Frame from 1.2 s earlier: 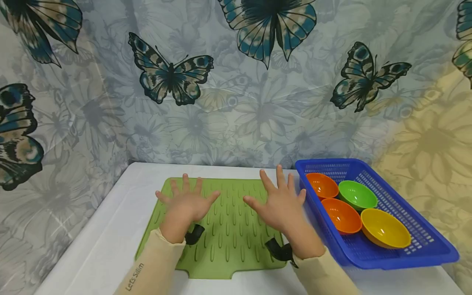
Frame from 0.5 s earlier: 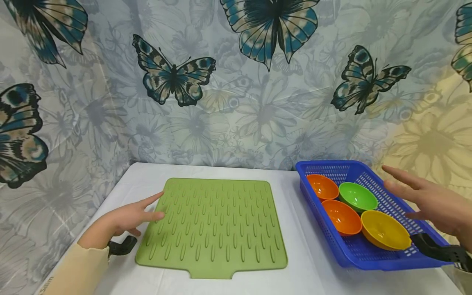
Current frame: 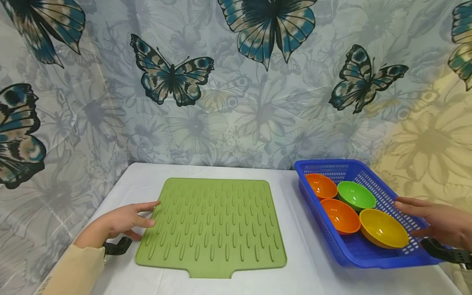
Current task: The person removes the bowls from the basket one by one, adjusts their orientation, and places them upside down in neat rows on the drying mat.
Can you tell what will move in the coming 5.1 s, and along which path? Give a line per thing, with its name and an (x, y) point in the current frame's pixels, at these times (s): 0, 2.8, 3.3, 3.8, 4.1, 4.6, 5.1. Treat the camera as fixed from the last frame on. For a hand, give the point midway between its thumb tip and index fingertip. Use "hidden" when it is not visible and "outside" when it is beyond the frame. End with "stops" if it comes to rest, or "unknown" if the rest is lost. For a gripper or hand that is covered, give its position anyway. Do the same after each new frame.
yellow plastic bowl: (383, 229) hidden (387, 215) (374, 210) (366, 201) (324, 199) (285, 205)
left hand: (163, 214) (160, 223) stops

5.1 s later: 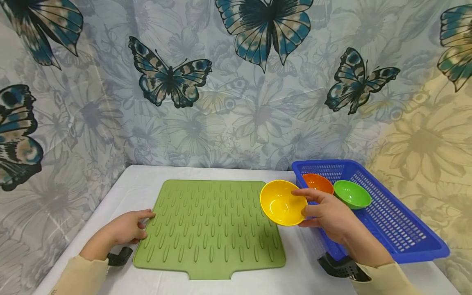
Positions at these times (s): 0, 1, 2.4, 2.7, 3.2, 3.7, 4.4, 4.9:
yellow plastic bowl: (284, 203) (257, 208) (244, 205) (247, 205) (251, 218) (253, 226) (258, 222) (252, 219)
left hand: (157, 224) (239, 205) (245, 218) (245, 228) (248, 244) (250, 252) (259, 231) (253, 214)
right hand: (304, 203) (277, 207) (283, 192) (285, 193) (281, 202) (269, 208) stops

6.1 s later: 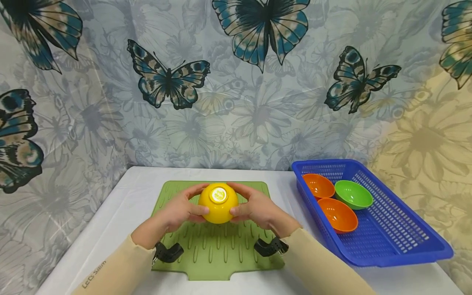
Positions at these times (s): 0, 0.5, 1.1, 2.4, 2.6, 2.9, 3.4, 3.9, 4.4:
yellow plastic bowl: (218, 202) (190, 188) (176, 189) (175, 191) stops
left hand: (216, 197) (187, 182) (174, 183) (175, 187) (177, 187) stops
right hand: (233, 197) (204, 184) (192, 185) (189, 188) (189, 189) (194, 188) (205, 179) (230, 158) (293, 153)

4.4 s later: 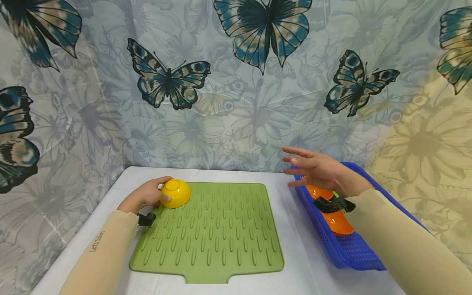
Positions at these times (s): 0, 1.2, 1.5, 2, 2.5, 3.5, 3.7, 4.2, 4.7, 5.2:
orange plastic bowl: (338, 222) (338, 222) (338, 222) (338, 222) (337, 217) (350, 210) (350, 208) (329, 204) (294, 212) (277, 218)
left hand: (177, 189) (177, 189) (177, 189) (177, 189) (177, 189) (177, 189) (177, 189) (177, 189) (177, 188) (217, 199)
right hand: (293, 155) (358, 205) (351, 209) (345, 214) (348, 219) (366, 210) (368, 208) (345, 203) (311, 210) (293, 217)

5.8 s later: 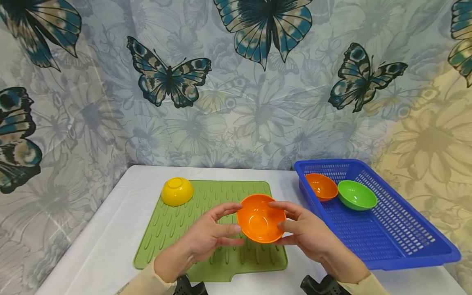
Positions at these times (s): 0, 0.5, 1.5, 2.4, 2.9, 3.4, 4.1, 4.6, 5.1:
orange plastic bowl: (261, 219) (254, 218) (243, 211) (251, 227) (253, 235) (257, 232) (254, 225) (252, 226) (250, 227)
left hand: (249, 218) (250, 216) (249, 225) (255, 257) (257, 263) (255, 255) (249, 216) stops
right hand: (278, 216) (272, 215) (283, 201) (281, 212) (271, 224) (272, 223) (273, 218) (270, 219) (265, 221)

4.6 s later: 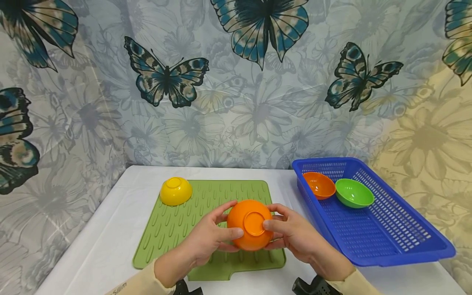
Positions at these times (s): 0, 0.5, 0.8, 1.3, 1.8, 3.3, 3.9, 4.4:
orange plastic bowl: (250, 225) (248, 226) (247, 226) (246, 223) (248, 209) (254, 187) stops
left hand: (246, 216) (244, 216) (247, 220) (247, 219) (249, 206) (256, 183) stops
right hand: (268, 218) (263, 220) (262, 221) (261, 220) (264, 206) (268, 185) stops

